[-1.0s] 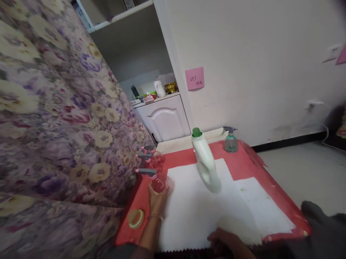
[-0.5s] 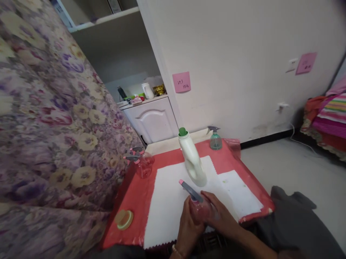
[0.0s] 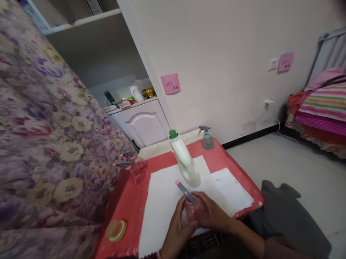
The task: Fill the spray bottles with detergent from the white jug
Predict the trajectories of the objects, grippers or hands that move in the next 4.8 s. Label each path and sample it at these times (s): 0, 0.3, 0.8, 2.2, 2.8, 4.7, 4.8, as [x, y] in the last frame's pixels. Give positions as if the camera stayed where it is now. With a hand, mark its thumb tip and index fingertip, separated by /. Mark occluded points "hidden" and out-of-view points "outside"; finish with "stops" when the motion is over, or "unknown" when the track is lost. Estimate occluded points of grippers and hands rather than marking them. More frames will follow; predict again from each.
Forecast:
pink translucent spray bottle: [195, 210] [198, 211] [198, 212] [197, 212] [198, 213] [198, 218] [197, 218]
grey and pink spray head with tube: [185, 192] [186, 193] [184, 194] [185, 196] [184, 196] [177, 199] [171, 201]
left hand: [197, 221]/[189, 195] [191, 203]/[192, 193] [192, 202]/[189, 196] [194, 204]/[188, 198] [193, 203]/[189, 197] [189, 206]/[184, 198] [183, 207]/[178, 199]

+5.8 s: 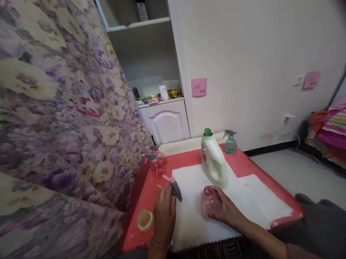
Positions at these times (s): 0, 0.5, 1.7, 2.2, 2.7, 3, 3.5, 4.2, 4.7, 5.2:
pink translucent spray bottle: [210, 204] [200, 192] [195, 188] [194, 189] [194, 188] [193, 188] [193, 188] [194, 188] [193, 189] [194, 191]
white detergent jug with green spout: [214, 160] [214, 160] [214, 160] [214, 160] [213, 159] [213, 159] [224, 160] [250, 192] [248, 189] [246, 186]
left hand: [173, 196]/[175, 188] [171, 195]/[171, 193] [170, 199]/[170, 194] [175, 195]/[175, 189] [192, 197]/[186, 182] [192, 196]/[187, 184] [190, 193]/[188, 185] [195, 196]/[188, 179] stops
right hand: [211, 213]/[209, 189] [200, 201]/[200, 181] [196, 200]/[199, 177] [218, 184]/[219, 175] [218, 166]/[218, 164] [213, 162]/[218, 165] [223, 156]/[233, 162] [235, 179]/[230, 165] unknown

